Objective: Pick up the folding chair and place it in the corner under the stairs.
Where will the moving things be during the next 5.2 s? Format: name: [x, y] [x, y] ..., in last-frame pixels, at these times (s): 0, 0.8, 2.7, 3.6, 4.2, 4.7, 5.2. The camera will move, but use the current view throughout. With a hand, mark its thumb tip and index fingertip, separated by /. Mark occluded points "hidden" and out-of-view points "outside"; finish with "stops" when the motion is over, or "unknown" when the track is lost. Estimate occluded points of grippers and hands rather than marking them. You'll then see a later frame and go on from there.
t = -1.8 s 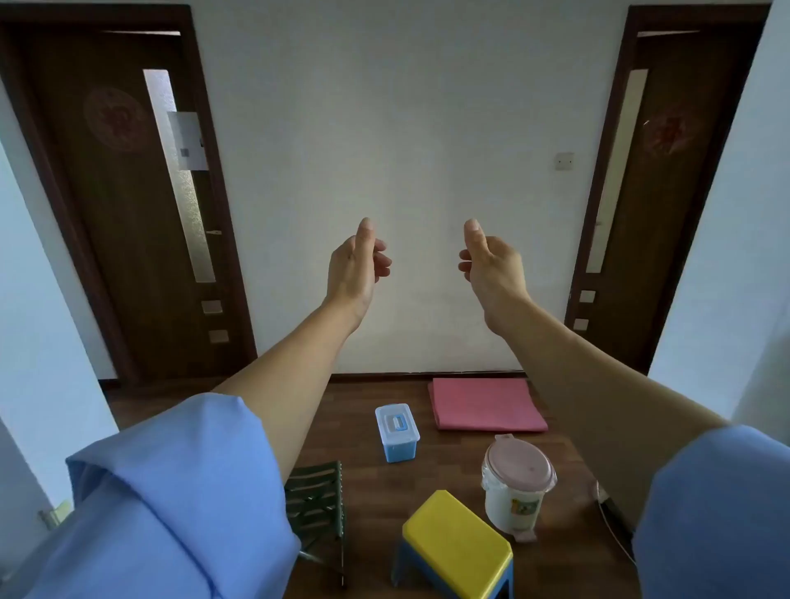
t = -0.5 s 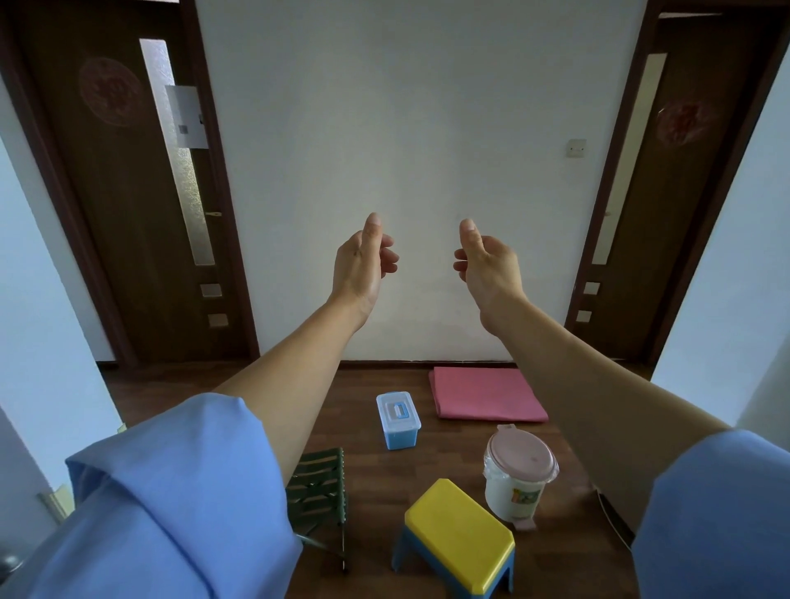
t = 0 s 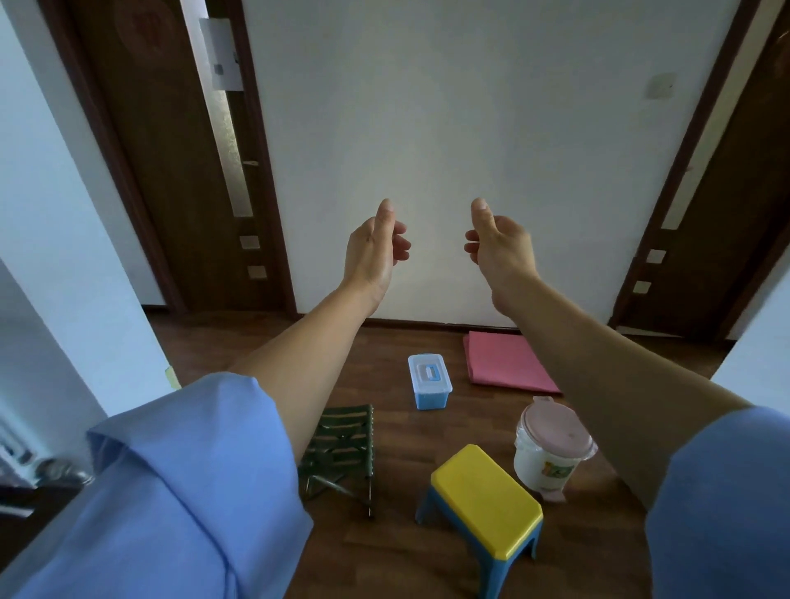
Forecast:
green folding stool: [338, 447] [338, 447] [332, 442] [244, 540] outside outside outside
left hand: [383, 202]/[404, 230] [348, 310]/[360, 323] [305, 464]/[293, 445] outside outside outside unknown
right hand: [478, 198]/[468, 231] [396, 297]/[398, 318] [348, 436]/[350, 419] [250, 500]/[234, 475] outside outside unknown

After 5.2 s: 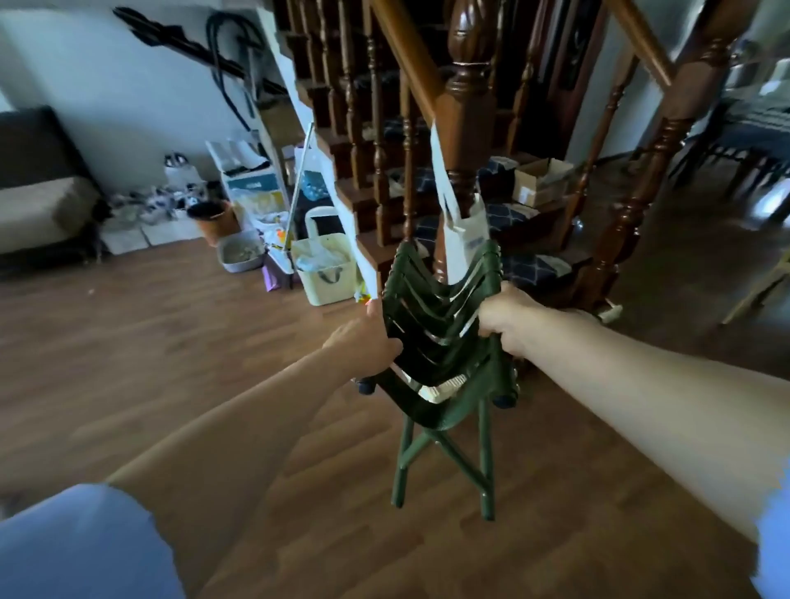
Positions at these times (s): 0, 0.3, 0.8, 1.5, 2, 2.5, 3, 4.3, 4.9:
green folding stool: [441, 352] [328, 343] [227, 299] [245, 235] [250, 223] [274, 240] [299, 278] [288, 272] [295, 269]
left hand: [395, 339]/[381, 306] [290, 341]/[271, 323] [195, 304]/[182, 299] [225, 239]/[216, 239] [235, 226]/[232, 223] [267, 243]/[271, 233] [295, 274]/[302, 263] [292, 273]/[301, 261] [298, 262]/[304, 257]
right hand: [481, 324]/[488, 290] [374, 315]/[375, 279] [269, 283]/[272, 255] [269, 228]/[273, 216] [270, 219]/[286, 213] [287, 245]/[286, 240] [308, 285]/[313, 285] [302, 267]/[300, 267] unknown

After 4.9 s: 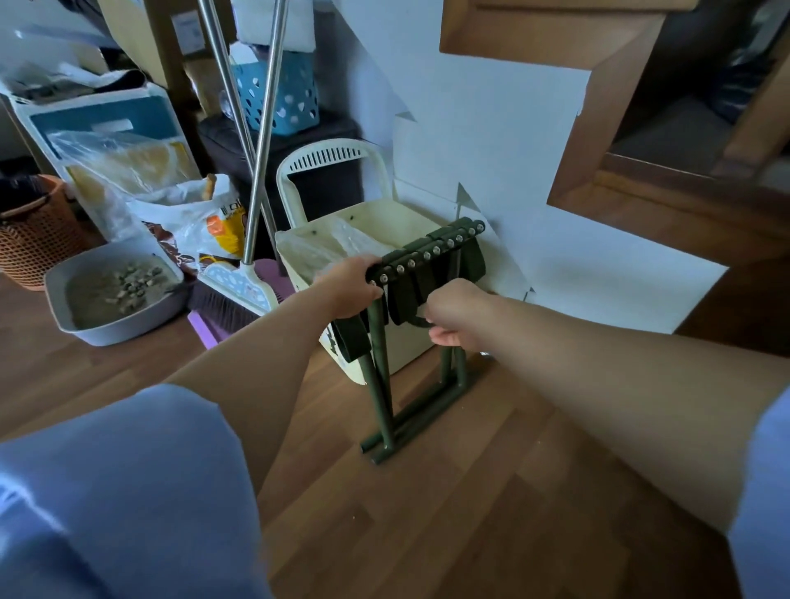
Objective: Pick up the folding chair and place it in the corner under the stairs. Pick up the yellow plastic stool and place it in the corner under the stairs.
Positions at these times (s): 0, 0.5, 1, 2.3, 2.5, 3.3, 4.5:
left hand: [377, 287]/[385, 264] [363, 282]/[359, 252] [383, 289]/[351, 244] unknown

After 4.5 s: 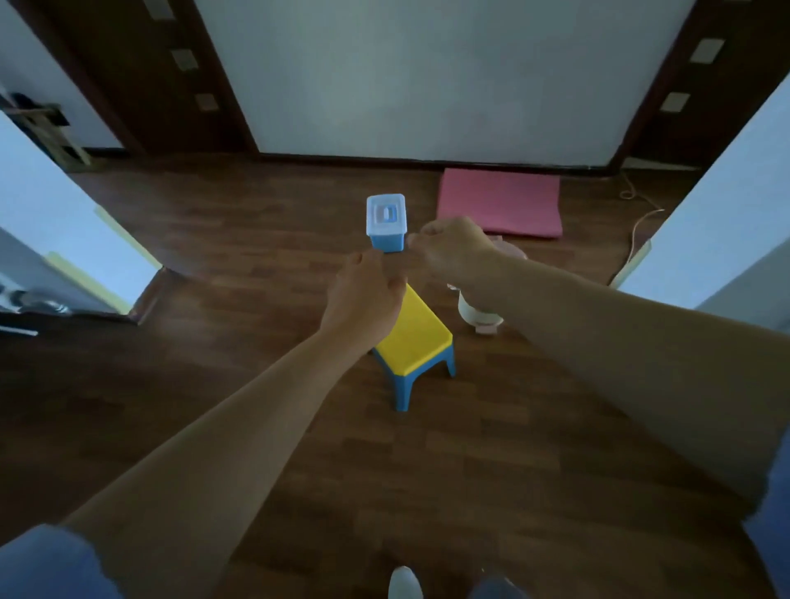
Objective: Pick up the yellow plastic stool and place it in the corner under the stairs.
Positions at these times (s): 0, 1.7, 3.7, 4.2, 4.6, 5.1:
yellow plastic stool with blue legs: [412, 336] [405, 330] hidden hidden outside outside
left hand: [393, 268]/[391, 265] [387, 326]/[364, 334] unknown
right hand: [413, 239]/[414, 248] [409, 316]/[422, 323] unknown

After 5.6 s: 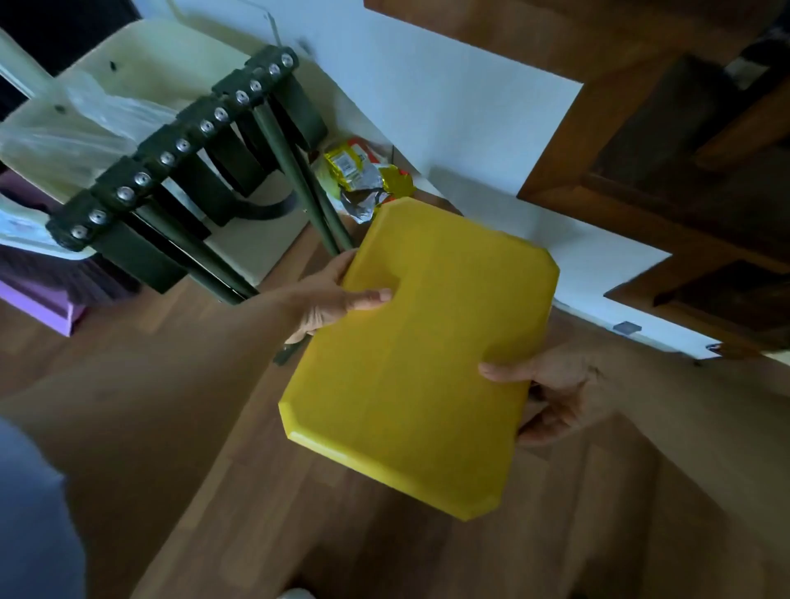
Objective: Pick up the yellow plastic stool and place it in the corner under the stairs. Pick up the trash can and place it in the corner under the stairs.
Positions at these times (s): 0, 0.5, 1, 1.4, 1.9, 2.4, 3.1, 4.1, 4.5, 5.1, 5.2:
yellow plastic stool with blue legs: [420, 352] [419, 308] [466, 286] stops
left hand: [396, 295]/[362, 252] [385, 254]/[357, 222] [387, 12]/[347, 44] unknown
right hand: [480, 380]/[486, 391] [455, 333]/[479, 343] [532, 72]/outside unknown

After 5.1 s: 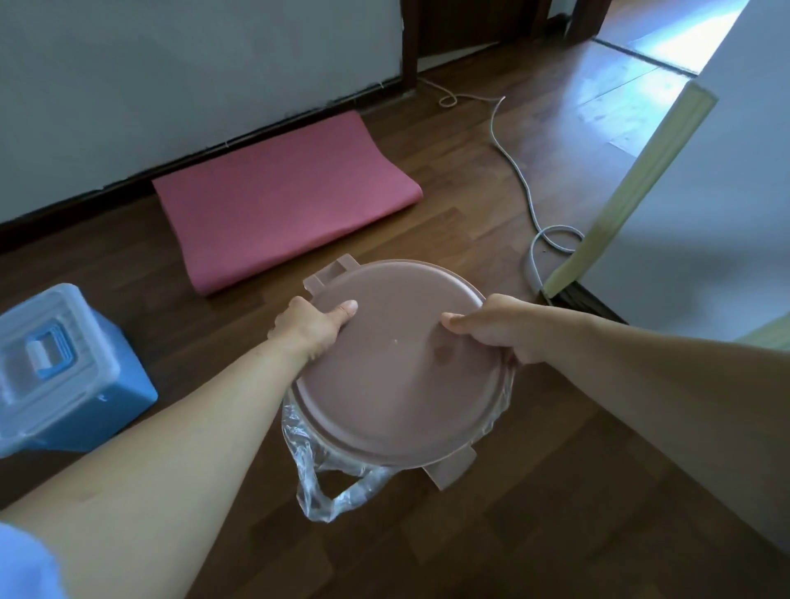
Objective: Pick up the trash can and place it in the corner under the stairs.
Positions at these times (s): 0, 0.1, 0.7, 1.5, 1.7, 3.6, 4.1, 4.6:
white trash can with pink lid: [397, 364] [390, 349] hidden hidden hidden hidden hidden hidden
left hand: [354, 296]/[305, 306] [339, 278]/[291, 294] unknown
right hand: [433, 314]/[462, 323] [423, 293]/[452, 301] unknown

